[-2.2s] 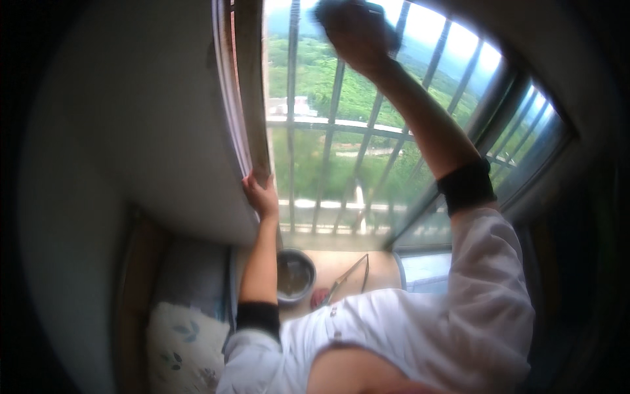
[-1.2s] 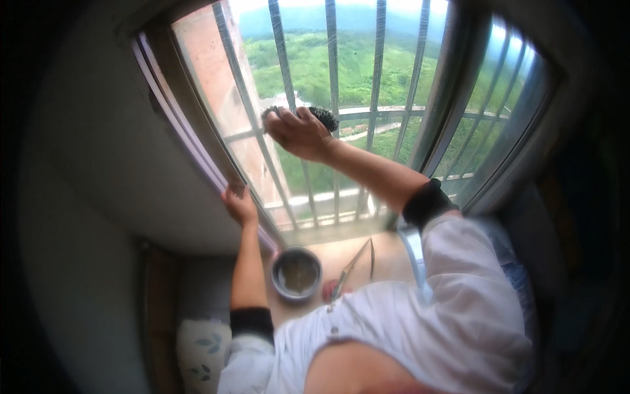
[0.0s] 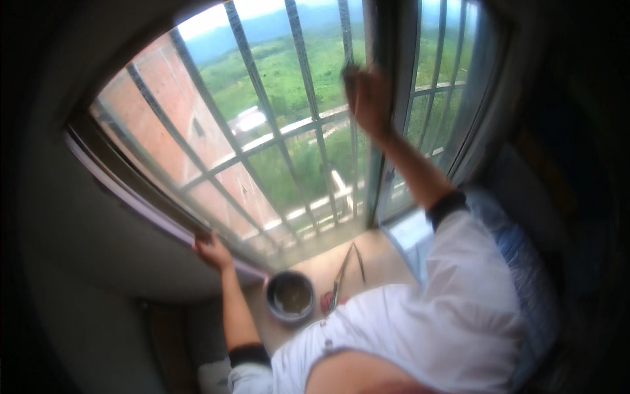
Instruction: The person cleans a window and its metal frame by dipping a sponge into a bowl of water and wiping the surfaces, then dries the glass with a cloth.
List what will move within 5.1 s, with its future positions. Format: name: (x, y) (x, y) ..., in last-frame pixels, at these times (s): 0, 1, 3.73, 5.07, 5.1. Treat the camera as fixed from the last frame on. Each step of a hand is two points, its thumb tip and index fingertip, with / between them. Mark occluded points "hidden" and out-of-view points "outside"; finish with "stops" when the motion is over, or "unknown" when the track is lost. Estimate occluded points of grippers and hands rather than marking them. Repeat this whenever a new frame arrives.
dark gray scrubbing sponge: (353, 85) (368, 146) hidden (292, 290) (292, 290)
left hand: (212, 232)/(200, 231) (206, 233)/(198, 235) (295, 326)/(281, 325) stops
right hand: (346, 79)/(349, 73) (357, 143)/(370, 128) unknown

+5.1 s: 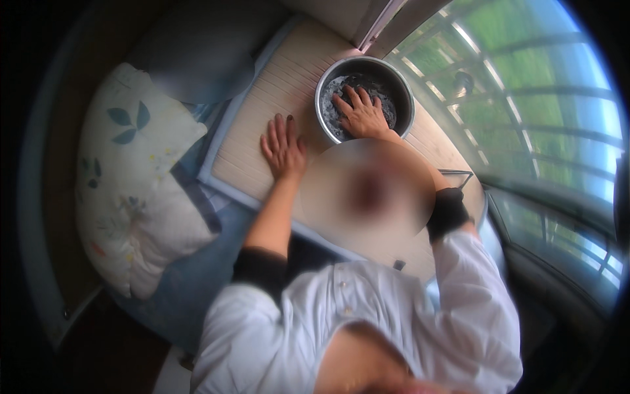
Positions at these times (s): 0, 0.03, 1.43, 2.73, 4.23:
dark gray scrubbing sponge: (360, 103) (360, 102) (372, 74) hidden hidden
right hand: (345, 121)/(335, 94) (346, 121)/(335, 93) (358, 82)/(360, 70) unknown

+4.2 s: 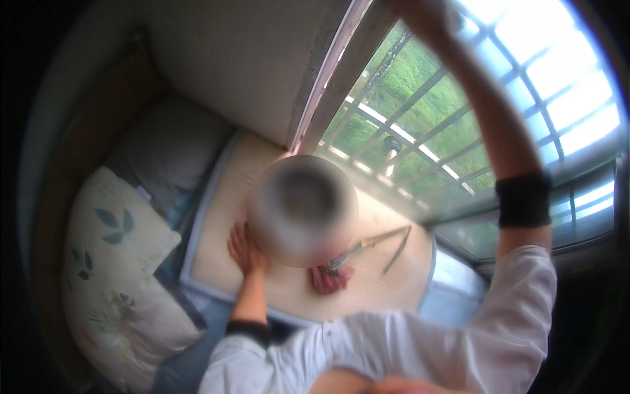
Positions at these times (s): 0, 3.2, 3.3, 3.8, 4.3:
dark gray scrubbing sponge: (441, 14) hidden (404, 31) outside outside
left hand: (258, 238)/(245, 223) (253, 240)/(242, 224) (254, 240)/(243, 224) (251, 243)/(242, 227) (250, 206)/(246, 196)
right hand: outside outside (370, 20)/(369, 18) outside outside

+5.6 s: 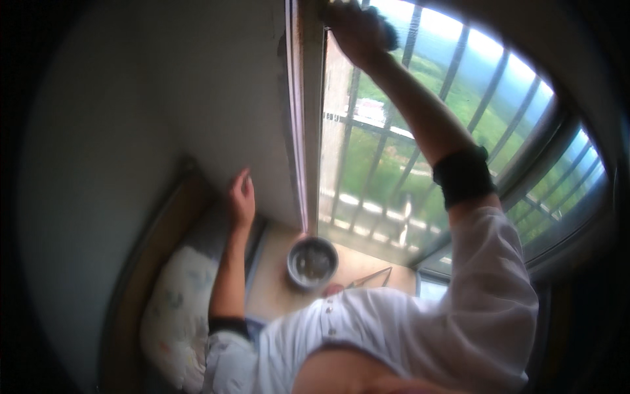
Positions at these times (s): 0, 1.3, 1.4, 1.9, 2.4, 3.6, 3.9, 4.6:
dark gray scrubbing sponge: (362, 24) (385, 168) (390, 160) (412, 177) (436, 172) (465, 96) (532, 133) (398, 203)
left hand: (247, 179)/(247, 169) (324, 77)/(300, 63) (324, 80)/(301, 64) (318, 78)/(299, 65) (315, 77)/(293, 63) (303, 78)/(285, 66) (304, 77)/(284, 66) (406, 206)/(403, 189)
right hand: (341, 22)/(340, 16) (357, 165)/(355, 164) (367, 155)/(362, 153) (387, 171)/(379, 170) (414, 166)/(410, 162) (460, 81)/(459, 74) (527, 119)/(529, 118) (431, 189)/(401, 181)

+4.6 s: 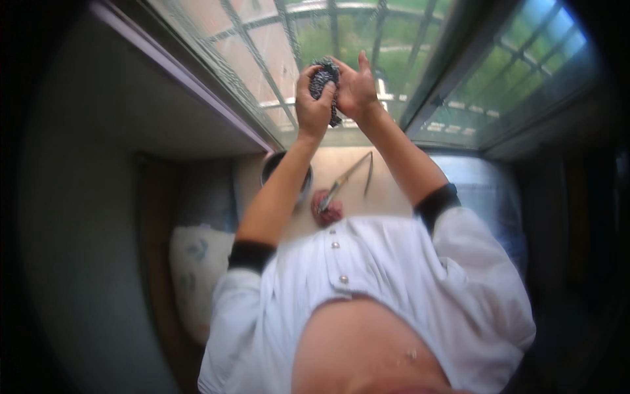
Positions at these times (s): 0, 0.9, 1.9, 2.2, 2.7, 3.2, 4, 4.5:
dark gray scrubbing sponge: (324, 85) hidden (392, 90) (383, 109) (369, 137) (386, 78) (344, 132) (329, 134)
right hand: (361, 54)/(320, 59) (492, 11)/(509, 8) (480, 10)/outside (472, 15)/outside (363, 137)/(372, 116) (369, 74)/(365, 71) (350, 133)/(336, 133) (333, 138)/(322, 137)

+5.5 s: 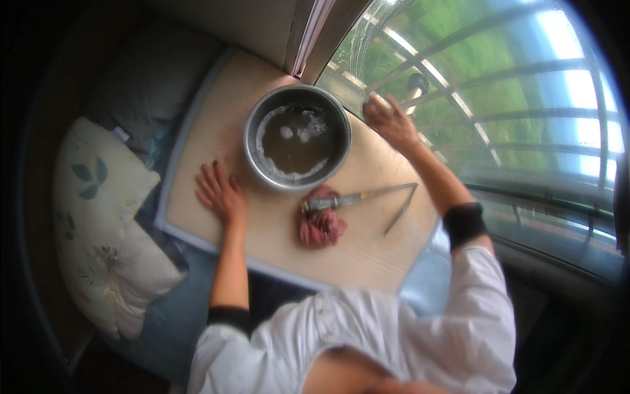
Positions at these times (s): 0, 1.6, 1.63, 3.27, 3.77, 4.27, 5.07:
dark gray scrubbing sponge: (379, 106) hidden hidden (504, 164) (520, 190) (452, 167) (300, 139)
left hand: (232, 176)/(216, 162) (232, 176)/(215, 160) (231, 176)/(215, 160) (227, 171)/(212, 156) (222, 169)/(210, 155) (224, 171)/(211, 156) (291, 221)/(276, 201)
right hand: (380, 119)/(367, 108) (524, 16)/outside (525, 11)/outside (506, 172)/(506, 160) (519, 187)/(528, 183) unknown

